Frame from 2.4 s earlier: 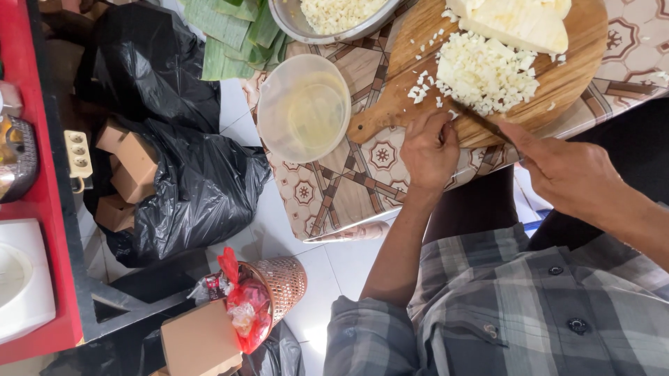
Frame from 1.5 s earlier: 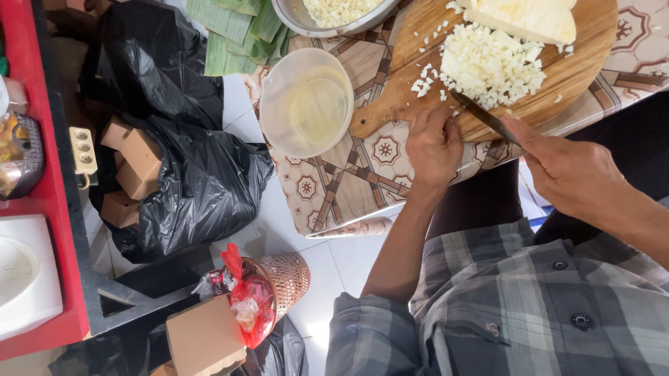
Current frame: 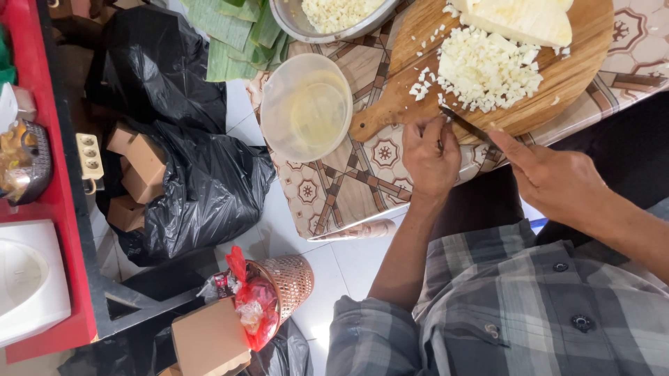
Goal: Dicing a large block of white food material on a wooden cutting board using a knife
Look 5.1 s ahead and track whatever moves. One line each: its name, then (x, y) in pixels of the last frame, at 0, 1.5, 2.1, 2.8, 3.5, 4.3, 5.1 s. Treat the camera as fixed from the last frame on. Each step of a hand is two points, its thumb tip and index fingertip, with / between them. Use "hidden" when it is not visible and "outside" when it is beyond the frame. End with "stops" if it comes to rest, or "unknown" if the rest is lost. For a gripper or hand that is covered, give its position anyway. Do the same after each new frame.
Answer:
large kitchen knife: (481, 134) (480, 137) (512, 115) (469, 136) (475, 133) (484, 109) (452, 126)
thin strip of white food: hidden hidden hidden hidden hidden (462, 70) (435, 74)
left hand: (444, 124)/(445, 118) (433, 129)/(427, 114) (434, 105)/(445, 79) (440, 80)/(442, 66) (451, 86)/(444, 62) (444, 60)/(449, 24) (417, 66)/(415, 29)
right hand: (520, 166)/(496, 128) (515, 169)/(493, 131) (546, 150)/(526, 106) (501, 161)/(478, 129) (501, 156)/(478, 122) (514, 137)/(490, 94) (489, 156)/(459, 110)

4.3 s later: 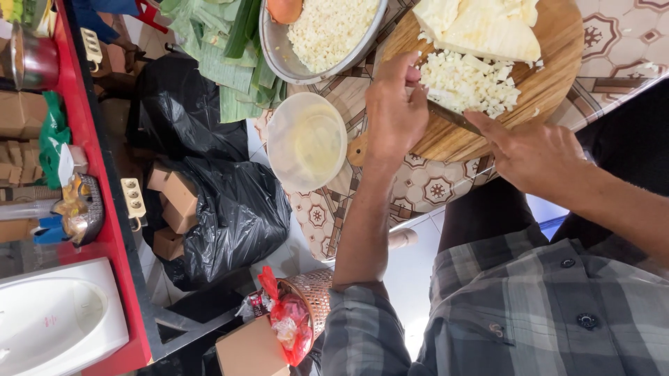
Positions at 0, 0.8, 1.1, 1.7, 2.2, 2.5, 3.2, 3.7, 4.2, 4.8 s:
large kitchen knife: (465, 124) (437, 144) (462, 112) (491, 102) (497, 107) (505, 113) (523, 98) (503, 119) (508, 121) (501, 103)
thin strip of white food: (435, 94) (405, 106) (417, 115) (423, 118) (428, 120) stops
left hand: (417, 88)/(415, 55) (389, 100)/(380, 70) (404, 111)/(399, 88) (427, 110)/(450, 82) (402, 111)/(463, 63) (442, 131)/(500, 81) (423, 80)/(429, 41) (390, 158)/(390, 153) (397, 155)/(397, 155) (407, 103)/(410, 89)
right hand: (499, 148)/(469, 110) (478, 168)/(441, 129) (489, 139)/(466, 99) (513, 122)/(499, 96) (523, 126)/(517, 107) (525, 128)/(517, 109) (545, 128)/(532, 100) (526, 145)/(519, 127) (531, 146)/(523, 130) (523, 129)/(513, 108)

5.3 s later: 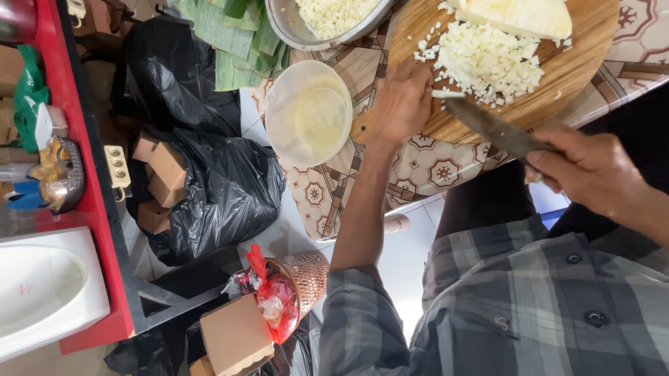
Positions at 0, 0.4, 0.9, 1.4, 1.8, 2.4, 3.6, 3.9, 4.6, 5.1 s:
large kitchen knife: (502, 135) (475, 150) (485, 115) (464, 137) (501, 116) (496, 116) (473, 112) (473, 111) (472, 111) (483, 121)
thin strip of white food: (444, 94) (444, 96) (440, 72) (438, 75) (453, 104) (441, 107) (435, 109) (436, 112) (439, 112) (449, 116)
left hand: (418, 90)/(430, 91) (419, 99)/(431, 98) (416, 70)/(427, 77) (422, 78)/(431, 78) (427, 110)/(441, 107) (423, 111)/(425, 99) (439, 108)/(431, 99) stops
right hand: (534, 158)/(523, 156) (497, 166)/(493, 157) (506, 135)/(506, 128) (491, 154)/(493, 149) (527, 141)/(527, 131) (529, 144)/(516, 107) (514, 139)/(484, 105) (522, 138)/(483, 104) (525, 141)/(481, 103) (547, 163)/(501, 126)

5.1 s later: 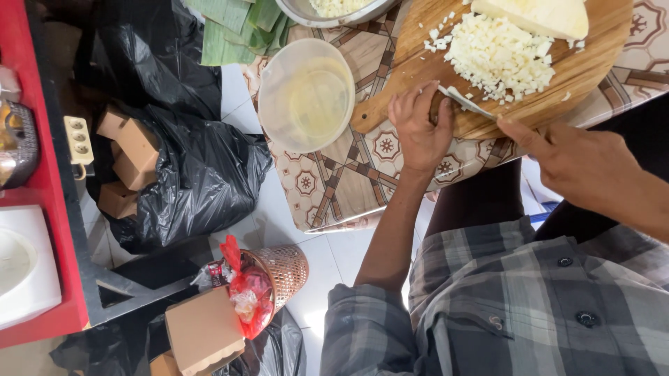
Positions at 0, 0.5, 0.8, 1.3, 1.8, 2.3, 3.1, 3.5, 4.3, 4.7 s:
large kitchen knife: (487, 115) (504, 112) (511, 110) (487, 110) (484, 108) (501, 117) (482, 130) (483, 126) (518, 125) (533, 103)
thin strip of white food: (463, 101) (461, 98) (456, 101) (449, 100) (451, 103) (455, 105) (452, 108) (457, 107) (461, 108) (465, 106)
left hand: (448, 100)/(437, 84) (454, 113)/(449, 89) (448, 113)/(445, 102) (447, 115)/(445, 100) (446, 116)/(443, 103) (445, 118)/(440, 100) (428, 95)/(435, 85) (436, 93)/(444, 85) (453, 120)/(456, 96) (466, 113)/(467, 96)
right hand: (546, 161)/(505, 121) (548, 149)/(524, 109) (551, 143)/(530, 106) (532, 137)/(496, 104) (537, 131)/(497, 101) (577, 153)/(554, 128) (545, 152)/(501, 129) (530, 150)/(497, 120) (571, 146)/(535, 118) (565, 134)/(549, 100)

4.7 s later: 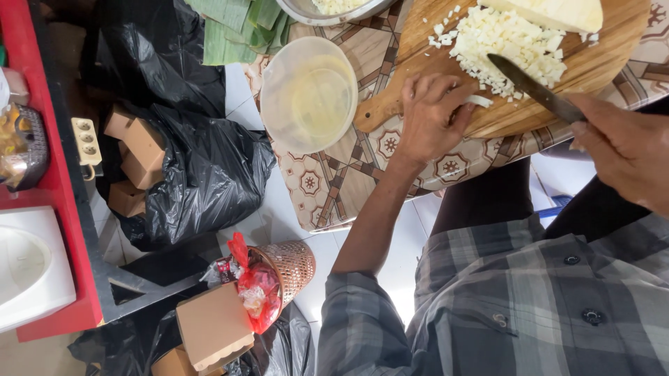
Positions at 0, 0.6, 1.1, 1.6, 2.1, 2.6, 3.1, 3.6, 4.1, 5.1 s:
large kitchen knife: (546, 97) (535, 114) (511, 128) (488, 130) (501, 121) (490, 120) (496, 114) (488, 122) (483, 125) (480, 130)
thin strip of white food: (474, 100) (476, 99) (465, 99) (471, 98) (455, 99) (456, 97) (452, 101) (449, 103) (448, 102) (442, 105)
left hand: (474, 108)/(475, 90) (478, 108)/(477, 84) (456, 110)/(457, 91) (456, 104)/(455, 93) (458, 113)/(445, 86) (449, 107)/(450, 94) (452, 107)/(450, 93) (450, 110)/(446, 92) (446, 109)/(445, 100) (440, 112)/(439, 108)
right hand: (579, 129)/(563, 94) (560, 173)/(562, 127) (537, 175)/(539, 136) (510, 174)/(507, 136) (528, 158)/(520, 122) (525, 157)/(509, 122) (526, 151)/(516, 116) (520, 155)/(508, 122) (517, 155)/(504, 125) (515, 156)/(499, 129)

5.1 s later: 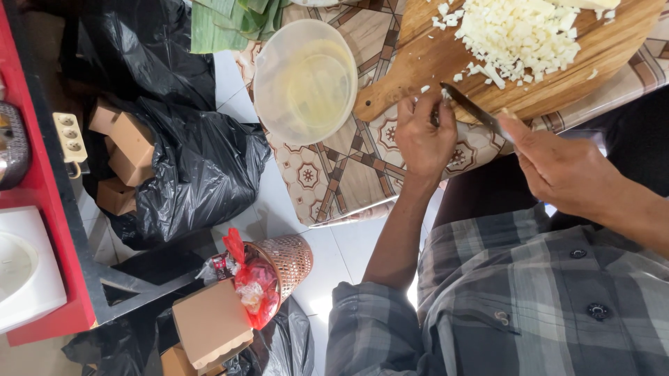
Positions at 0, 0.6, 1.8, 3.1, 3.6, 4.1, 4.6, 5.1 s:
large kitchen knife: (485, 119) (489, 110) (541, 96) (509, 112) (508, 111) (514, 111) (515, 102) (500, 113)
left hand: (443, 101)/(442, 97) (443, 100)/(441, 96) (473, 92)/(469, 83) (468, 93)/(467, 83) (464, 92)/(468, 88) (462, 98)/(460, 89) (454, 91)/(452, 87) (460, 92)/(456, 86)
right hand: (522, 146)/(506, 118) (524, 143)/(506, 104) (573, 143)/(568, 96) (547, 150)/(538, 116) (548, 145)/(533, 113) (549, 148)/(542, 113) (549, 135)/(541, 101) (538, 147)/(525, 116)

